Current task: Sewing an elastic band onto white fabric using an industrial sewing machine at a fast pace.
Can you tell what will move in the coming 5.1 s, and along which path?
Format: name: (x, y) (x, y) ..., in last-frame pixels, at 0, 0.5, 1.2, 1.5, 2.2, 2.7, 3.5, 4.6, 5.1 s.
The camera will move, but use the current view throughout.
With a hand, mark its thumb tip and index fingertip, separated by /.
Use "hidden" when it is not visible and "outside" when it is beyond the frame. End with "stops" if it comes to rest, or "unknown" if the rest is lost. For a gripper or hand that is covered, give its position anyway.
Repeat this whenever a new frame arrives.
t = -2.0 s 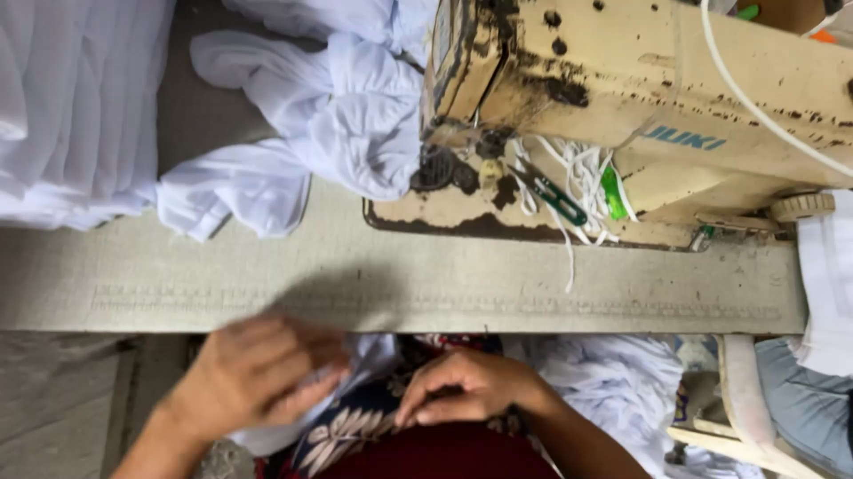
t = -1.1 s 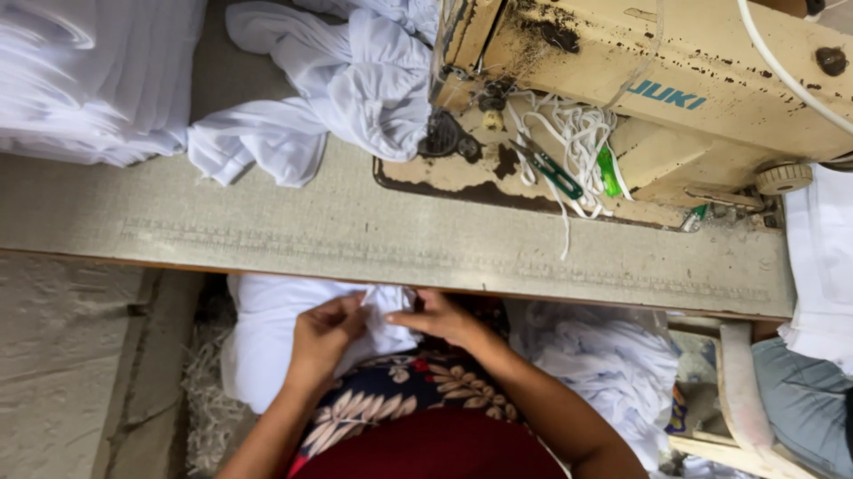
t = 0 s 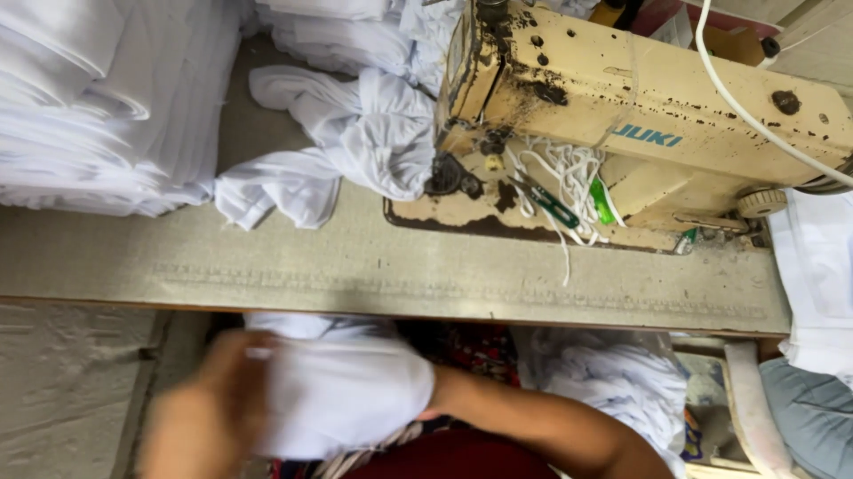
white fabric sleeve: (340, 392) (390, 367) (425, 327) (442, 318) (436, 273) (441, 258) (437, 226) stops
white elastic strip: hidden hidden hidden hidden hidden (541, 200) (409, 261) (418, 291) (414, 276)
left hand: (290, 386)/(271, 344) (489, 432)/(532, 396) (460, 368)/(451, 291) (417, 264)/(403, 286) (416, 169)/(424, 161) (408, 159)/(406, 150) (290, 273)/(298, 258) (420, 265)/(432, 237) (433, 236)/(438, 209)
right hand: (372, 403)/(344, 369) (401, 390)/(388, 372) (444, 366)/(428, 314) (470, 292)/(471, 307) (447, 180)/(465, 194) (524, 216)/(525, 207) (524, 263)/(522, 260) (419, 281)/(427, 265) (432, 241)/(427, 235)

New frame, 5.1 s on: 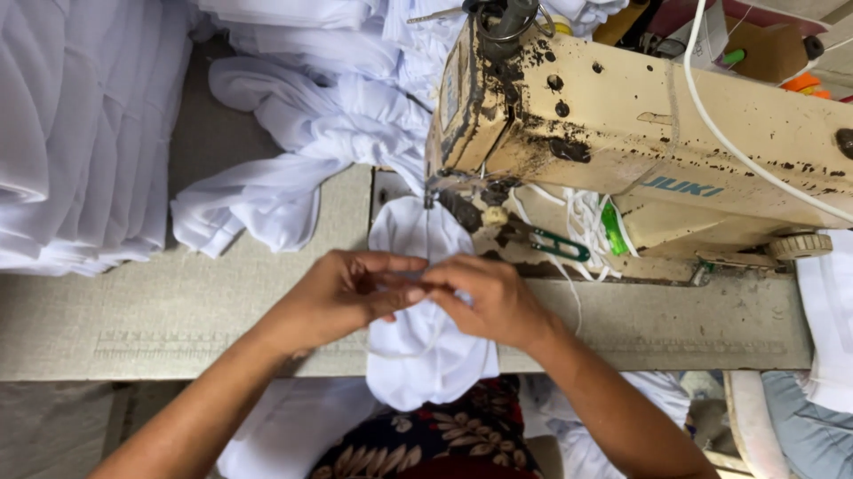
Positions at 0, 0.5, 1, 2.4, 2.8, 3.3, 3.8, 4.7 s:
white fabric sleeve: (429, 326) (429, 326) (428, 300) (440, 317) (447, 320) (393, 310) (393, 310) (422, 299)
white elastic strip: (407, 339) (425, 284) (430, 266) (466, 223) (468, 223) (431, 231) (436, 229) hidden
green thread snips: (553, 243) (553, 243) (553, 243) (553, 243) (553, 243) (544, 227) (469, 220) (554, 236)
left hand: (427, 299)/(433, 259) (429, 235)/(426, 230) (426, 226)/(420, 211) (470, 247)/(445, 190) (467, 257)/(451, 200) (425, 244)/(430, 226) (430, 250)/(448, 223) (404, 355)/(405, 293)
right hand: (426, 290)/(421, 285) (440, 238)/(438, 230) (446, 240)/(442, 225) (785, 271)/(729, 244) (692, 252)/(676, 252) (552, 219)/(551, 210) (465, 233)/(478, 232) (444, 293)/(447, 277)

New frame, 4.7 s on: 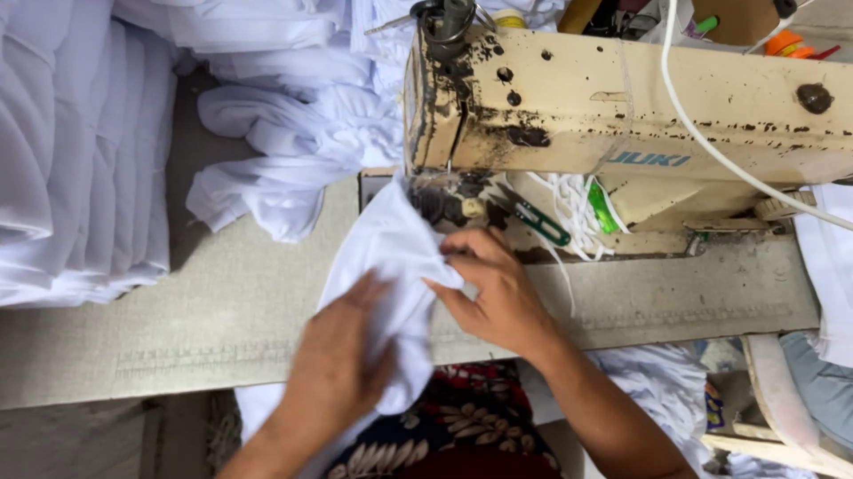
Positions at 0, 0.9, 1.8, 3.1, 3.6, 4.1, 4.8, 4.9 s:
white fabric sleeve: (386, 286) (331, 300) (307, 285) (330, 290) (313, 280) (297, 260) (303, 267) (304, 269)
left hand: (395, 346)/(387, 287) (418, 404)/(435, 371) (403, 267)/(417, 251) (435, 382)/(445, 343) (418, 275)/(401, 278) (396, 238)/(402, 227) (419, 269)/(415, 236) (417, 282)/(408, 275)
right hand: (429, 284)/(430, 268) (437, 347)/(446, 284) (431, 311)/(418, 312) (444, 324)/(448, 270) (426, 336)/(418, 332) (423, 264)/(412, 266) (390, 351)/(400, 338) (417, 352)/(419, 335)

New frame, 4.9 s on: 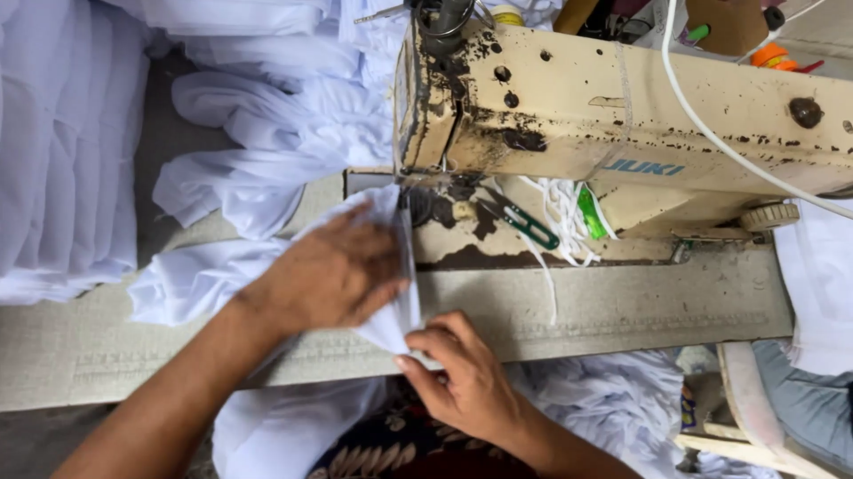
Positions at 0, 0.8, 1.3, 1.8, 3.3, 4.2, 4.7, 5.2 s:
white fabric sleeve: (287, 273) (310, 271) (290, 247) (322, 270) (303, 241) (293, 210) stops
white fabric sleeve: hidden hidden hidden hidden hidden (346, 433) (373, 427) (335, 452)
left hand: (405, 289)/(395, 280) (426, 331)/(384, 332) (394, 256)/(400, 241) (428, 396)/(396, 405) (397, 280)/(410, 269) (335, 365)/(362, 333) (364, 396)/(362, 369) (342, 408)/(347, 415)
right hand: (404, 362)/(406, 344) (410, 356)/(401, 349) (409, 291)/(401, 290) (424, 360)/(404, 332) (410, 331)/(393, 327) (379, 375)/(379, 361) (383, 408)/(374, 373) (346, 424)/(346, 391)

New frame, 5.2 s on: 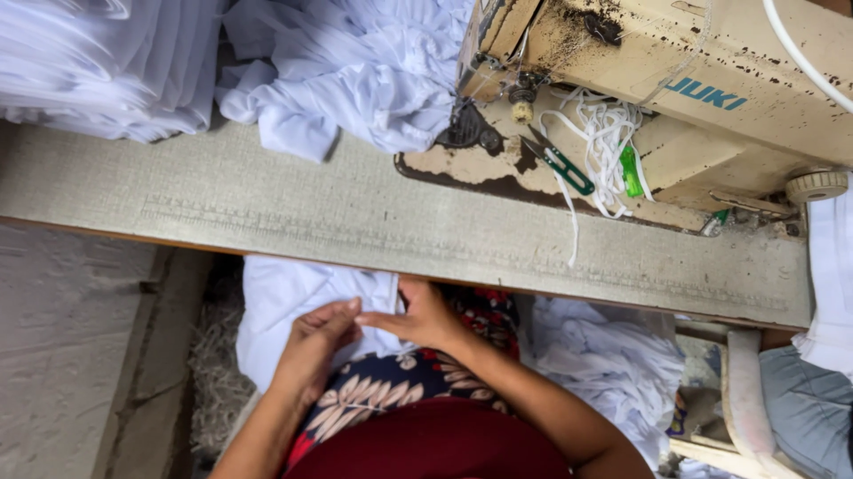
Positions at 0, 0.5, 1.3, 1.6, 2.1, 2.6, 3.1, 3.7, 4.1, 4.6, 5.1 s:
white fabric sleeve: (360, 309) (314, 338) (266, 331) (341, 319) (333, 314) (447, 298) (443, 231) (444, 224) stops
white elastic strip: hidden hidden hidden hidden hidden hidden hidden (574, 214) (480, 200) (400, 184) (428, 229)
left hand: (357, 306)/(361, 315) (323, 326)/(330, 316) (96, 289)/(108, 283) (384, 376)/(435, 298) (193, 281)/(206, 212) (433, 283)/(420, 263) (441, 114)/(442, 107) (427, 115)/(432, 101) (457, 196)/(466, 162) (278, 176)/(272, 172) (315, 162)/(336, 159)
right hand: (361, 319)/(364, 293) (345, 363)/(328, 357) (442, 328)/(435, 324) (402, 349)/(379, 318) (455, 342)/(443, 325) (464, 287)/(466, 299) (481, 118)/(496, 134) (552, 117)/(551, 130) (452, 220)/(449, 209) (542, 201)/(543, 188) (545, 199)/(540, 202)

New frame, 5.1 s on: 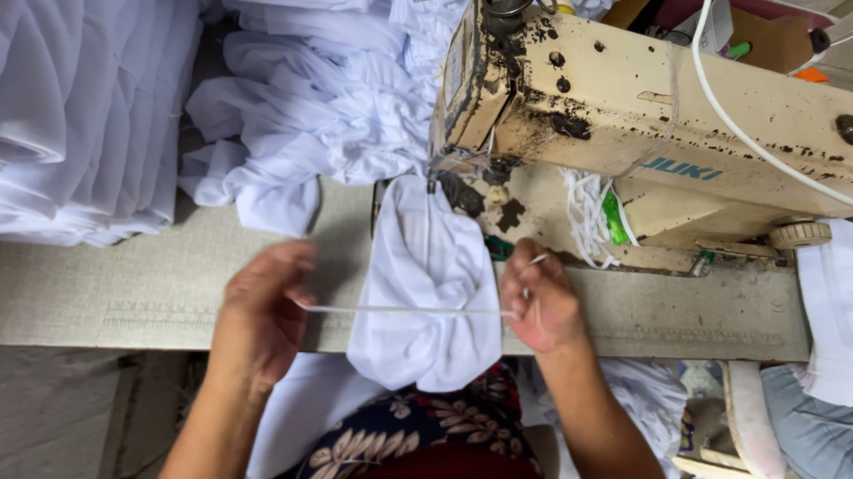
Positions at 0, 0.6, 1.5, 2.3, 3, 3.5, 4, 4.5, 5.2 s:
white fabric sleeve: (424, 293) (424, 293) (424, 293) (425, 298) (431, 307) (431, 307) (369, 296) (366, 289) (341, 246)
white elastic strip: (407, 310) (409, 303) (426, 256) (429, 229) (462, 200) (461, 200) (424, 207) (429, 212) (437, 221)
green thread snips: (500, 247) (500, 247) (500, 247) (500, 247) (500, 247) (500, 247) (513, 215) (486, 195) (545, 213)
left hand: (283, 254)/(305, 248) (405, 293)/(413, 258) (422, 213)/(422, 204) (411, 209)/(420, 202) (473, 230)/(444, 173) (460, 229)/(449, 180) (420, 220)/(429, 204) (419, 232)/(446, 195) (235, 269)/(275, 241)
right hand: (526, 266)/(521, 267) (410, 299)/(412, 275) (438, 218)/(443, 215) (459, 210)/(435, 203) (718, 235)/(720, 230) (542, 261)/(545, 247) (491, 218)/(510, 199) (488, 215)/(502, 215) (408, 327)/(403, 316)

